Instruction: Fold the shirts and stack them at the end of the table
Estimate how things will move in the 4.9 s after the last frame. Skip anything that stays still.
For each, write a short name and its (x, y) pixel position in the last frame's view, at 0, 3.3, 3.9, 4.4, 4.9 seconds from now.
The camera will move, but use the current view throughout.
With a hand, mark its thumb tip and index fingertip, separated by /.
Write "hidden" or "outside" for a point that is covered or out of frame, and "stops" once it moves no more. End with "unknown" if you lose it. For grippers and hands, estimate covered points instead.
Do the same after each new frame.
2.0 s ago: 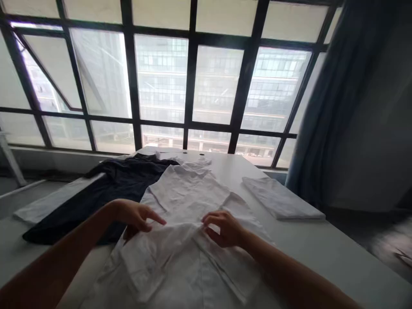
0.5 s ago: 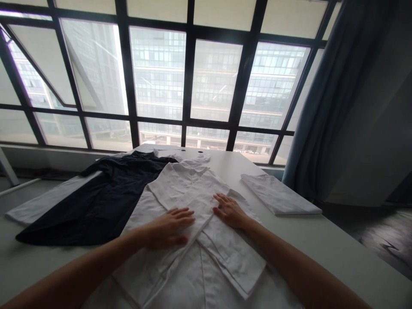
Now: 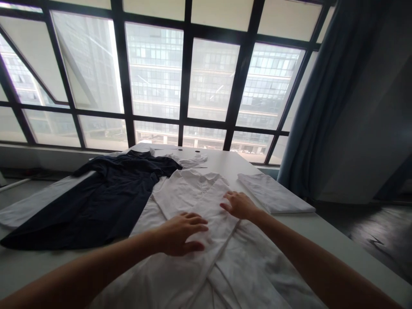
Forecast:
white long-sleeved shirt: (203, 236) (213, 242) (222, 246) (222, 250) (212, 241)
left hand: (203, 256)/(210, 236) (150, 233)/(146, 228) (213, 257)/(215, 243) (211, 286)/(214, 269) (199, 241)/(201, 235)
right hand: (220, 206)/(223, 202) (262, 222)/(253, 206) unknown

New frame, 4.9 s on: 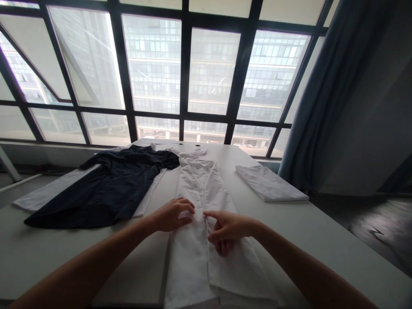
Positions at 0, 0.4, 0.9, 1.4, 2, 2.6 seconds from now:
white long-sleeved shirt: (205, 221) (205, 222) (206, 220) (205, 216) (203, 207) (208, 207)
left hand: (193, 221)/(196, 216) (193, 237)/(201, 214) (195, 259)/(206, 223) (196, 204)/(205, 205) (199, 183)/(199, 185) (203, 179)/(203, 180)
right hand: (205, 244)/(202, 216) (218, 243)/(214, 242) (221, 260)/(218, 255) outside (203, 241)/(198, 228) (215, 259)/(211, 253)

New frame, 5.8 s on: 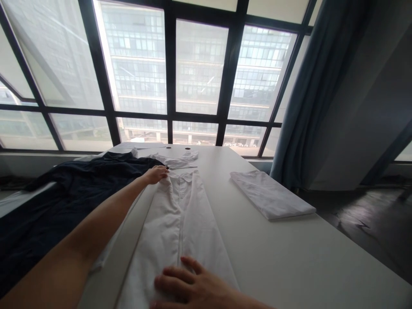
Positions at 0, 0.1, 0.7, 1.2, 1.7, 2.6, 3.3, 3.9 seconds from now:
white long-sleeved shirt: (180, 227) (180, 226) (180, 228) (182, 232) (183, 232) (183, 245) (177, 234) (176, 236)
left hand: (167, 174)/(168, 175) (169, 173)/(169, 175) (176, 183)/(174, 179) (175, 187)/(172, 180) (196, 189)/(197, 182) (169, 243)/(178, 221) (163, 227)/(173, 213) (163, 222)/(172, 211)
right hand: outside/(152, 308) outside/(152, 308) outside/(153, 307) (181, 297)/(178, 240) (179, 296)/(178, 239) (196, 250)/(193, 224) (143, 284)/(135, 263) outside

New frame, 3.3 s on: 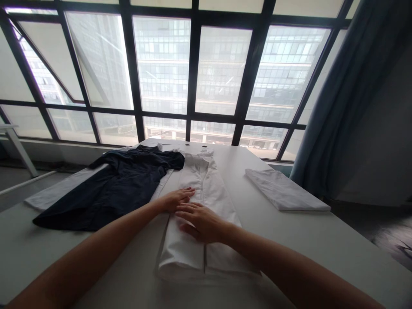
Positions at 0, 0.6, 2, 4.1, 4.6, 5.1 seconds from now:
white long-sleeved shirt: (201, 206) (201, 205) (195, 197) (199, 189) (202, 189) (202, 187)
left hand: (189, 202)/(196, 194) (188, 199)/(195, 192) (173, 200)/(169, 209) (177, 178)/(174, 177) (180, 207)/(175, 192) (180, 201)/(179, 194)
right hand: (180, 229)/(174, 217) (161, 301)/(139, 280) (217, 196)/(222, 206) (225, 199)/(230, 183) (229, 206)/(229, 189) (232, 196)/(231, 187)

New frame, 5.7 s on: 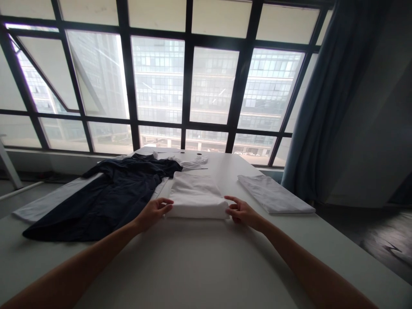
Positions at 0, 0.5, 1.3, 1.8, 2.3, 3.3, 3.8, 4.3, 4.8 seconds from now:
white long-sleeved shirt: (196, 195) (197, 198) (197, 202) (195, 201) (197, 220) (195, 224) (197, 220) (198, 217) (198, 211)
left hand: (175, 206)/(174, 204) (175, 210)/(172, 209) (181, 210)/(184, 208) (185, 217)/(186, 206) (196, 229)/(198, 214) (182, 218)/(179, 205) (174, 214)/(178, 206) (172, 212)/(178, 204) (188, 216)/(180, 222)
right hand: (224, 211)/(222, 198) (224, 213)/(226, 204) (219, 206)/(216, 197) (205, 220)/(205, 205) (200, 224)/(196, 214) (192, 191)/(193, 185) (170, 227)/(175, 207) (226, 200)/(227, 194) (204, 206)/(206, 194)

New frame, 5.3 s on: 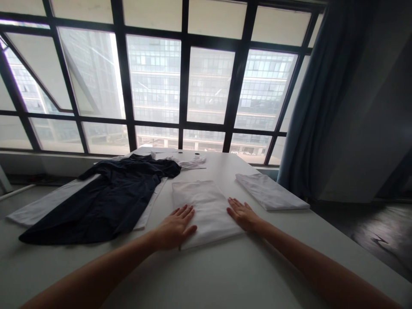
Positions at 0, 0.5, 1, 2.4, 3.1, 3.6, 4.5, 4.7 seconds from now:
white long-sleeved shirt: (206, 212) (208, 215) (205, 223) (283, 194) (279, 195) stops
navy polo shirt: (108, 196) (108, 196) (108, 196) (108, 196) (108, 196) (117, 199) (166, 220) (176, 221)
left hand: (198, 226)/(197, 211) (191, 218)/(185, 210) (170, 202)/(167, 195) (169, 204)/(165, 196) (161, 198)/(157, 193) (165, 198)/(164, 202) (161, 215)/(165, 212) (162, 224)/(168, 216)
right hand: (227, 209)/(226, 201) (220, 196)/(225, 202) (216, 198)/(222, 204) (250, 193)/(254, 191) (242, 194)/(246, 189) (228, 205)/(227, 200) (225, 187)/(224, 190) (228, 188)/(228, 190)

